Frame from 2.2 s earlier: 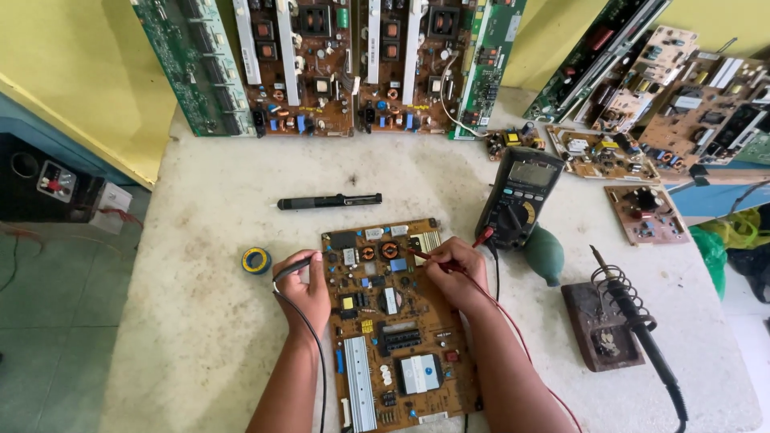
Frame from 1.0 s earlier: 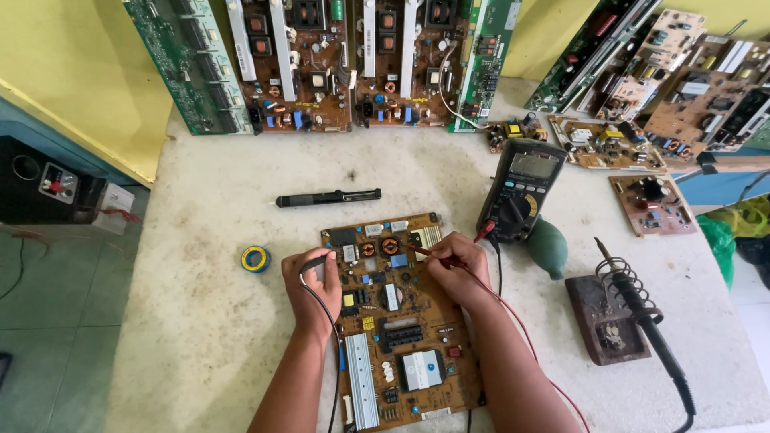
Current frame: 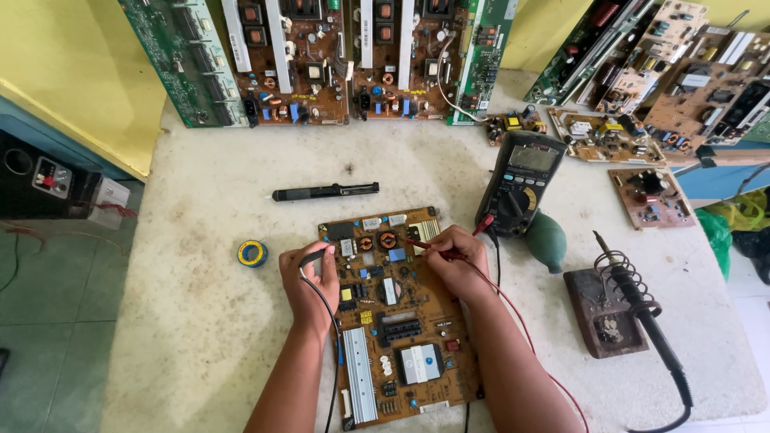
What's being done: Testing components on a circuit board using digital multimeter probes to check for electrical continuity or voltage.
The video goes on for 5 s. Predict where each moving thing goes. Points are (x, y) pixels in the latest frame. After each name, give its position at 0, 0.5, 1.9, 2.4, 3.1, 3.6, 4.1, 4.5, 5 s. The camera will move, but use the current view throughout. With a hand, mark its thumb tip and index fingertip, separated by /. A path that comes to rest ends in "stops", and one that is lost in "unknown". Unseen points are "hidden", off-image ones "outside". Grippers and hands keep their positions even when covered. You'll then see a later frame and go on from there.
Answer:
red multimeter probe: (433, 248) (435, 248) (437, 248) (433, 247) (433, 248) (434, 248) (438, 246) (421, 262) (412, 267)
right hand: (429, 251)/(433, 252) (427, 252)/(432, 253) (428, 250)/(433, 251) (428, 250)/(433, 251) (428, 250)/(433, 251) (429, 249)/(433, 250) (434, 248)/(439, 249) (417, 266)/(421, 269) (408, 274)/(413, 277)

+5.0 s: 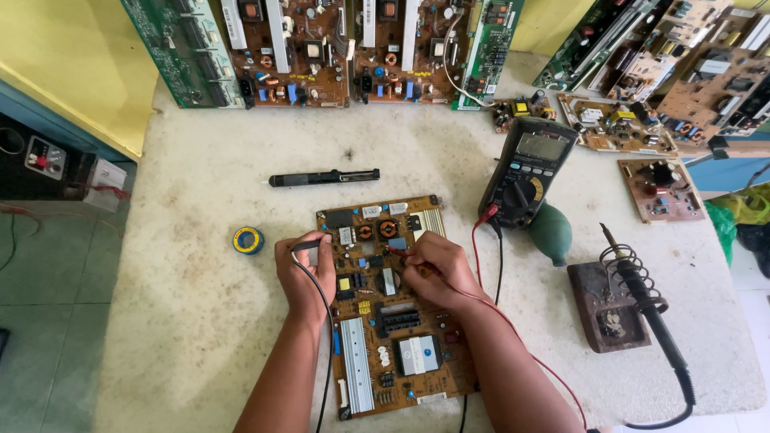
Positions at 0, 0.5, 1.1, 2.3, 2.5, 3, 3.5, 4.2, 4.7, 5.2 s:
black multimeter probe: (308, 244) (308, 244) (308, 245) (309, 245) (308, 245) (309, 244) (308, 245) (291, 257) (304, 258) (309, 255)
left hand: (328, 239)/(323, 237) (328, 239)/(323, 239) (328, 239)/(324, 238) (329, 238)/(326, 236) (330, 238)/(326, 236) (331, 239)/(326, 235) (328, 238)/(325, 235) (318, 251)/(316, 252) (326, 252)/(322, 251) (338, 251)/(332, 250)

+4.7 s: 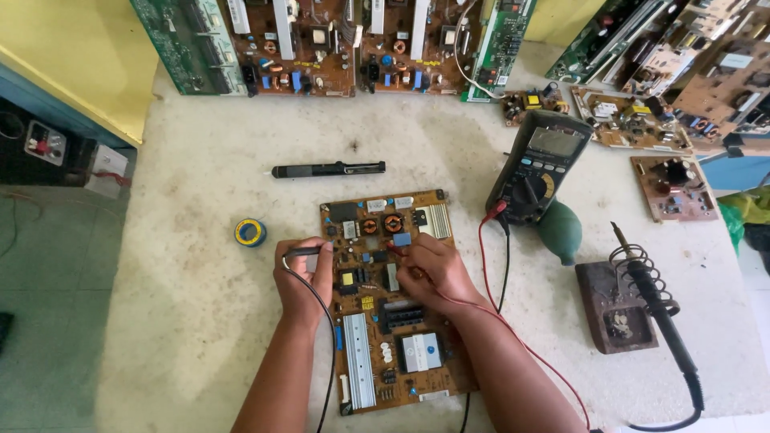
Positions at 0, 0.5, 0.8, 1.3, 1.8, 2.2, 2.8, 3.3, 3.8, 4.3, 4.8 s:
black multimeter probe: (307, 251) (312, 249) (310, 250) (310, 248) (310, 249) (310, 249) (309, 250) (309, 249) (308, 249) (312, 260) (322, 259)
red multimeter probe: (407, 260) (406, 259) (405, 259) (405, 259) (411, 259) (404, 272) (427, 264) stops
left hand: (330, 245)/(325, 245) (341, 245)/(336, 244) (345, 245)/(338, 242) (338, 243)/(333, 240) (338, 242)/(333, 239) (338, 242)/(331, 239) (335, 242)/(329, 241) (337, 242)/(332, 240) (337, 241)/(332, 240) (340, 255)/(340, 255) (343, 256)/(343, 255)
right hand: (402, 264)/(409, 271) (405, 263)/(410, 269) (406, 262)/(411, 271) (404, 264)/(408, 270) (405, 265)/(410, 270) (399, 276)/(405, 281) (423, 265)/(431, 272) stops

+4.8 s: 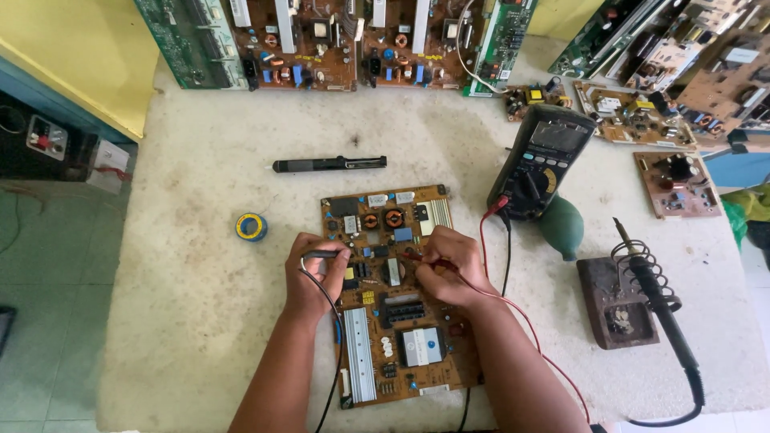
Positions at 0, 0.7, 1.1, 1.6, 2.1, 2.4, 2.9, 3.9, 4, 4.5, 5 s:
black multimeter probe: (324, 254) (328, 254) (327, 252) (324, 256) (325, 256) (328, 255) (328, 255) (305, 246) (299, 244) (286, 243) (288, 245)
red multimeter probe: (427, 259) (427, 259) (426, 259) (426, 259) (426, 260) (426, 261) (426, 261) (442, 255) (467, 245) (545, 272) (549, 301)
left hand: (345, 250)/(345, 249) (350, 252)/(349, 250) (349, 251)/(349, 250) (348, 251)/(348, 250) (348, 251)/(348, 250) (349, 253)/(349, 251) (350, 252)/(348, 251) (335, 245)/(332, 243) (328, 241)/(328, 242) (312, 237)/(313, 243) (310, 241)/(311, 246)
right hand: (427, 261)/(430, 267) (426, 261)/(430, 268) (425, 262)/(430, 268) (424, 262)/(431, 268) (425, 262)/(430, 268) (426, 261)/(432, 267) (427, 263)/(430, 268) (434, 256)/(440, 256) (462, 250)/(480, 245) (551, 280)/(554, 267) (555, 302)/(557, 293)

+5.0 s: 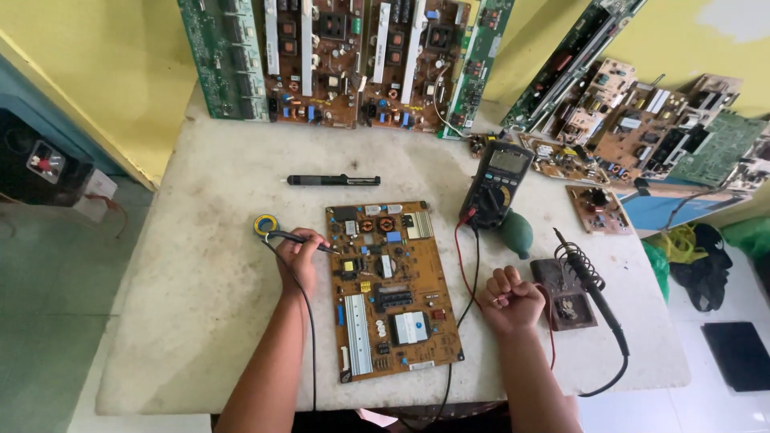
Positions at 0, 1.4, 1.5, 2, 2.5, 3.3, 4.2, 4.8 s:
black multimeter probe: (301, 239) (283, 257) (296, 264) (308, 276) stops
red multimeter probe: (511, 292) (500, 286) (500, 284) (476, 285) (393, 279) (379, 289) stops
left hand: (319, 237)/(320, 241) (299, 249)/(303, 248) (318, 259)/(321, 256) (331, 277)/(329, 276) stops
right hand: (516, 292)/(518, 286) (508, 289)/(508, 280) (508, 288)/(507, 279) (479, 292)/(482, 286) (387, 284)/(393, 281) (374, 295)/(379, 296) stops

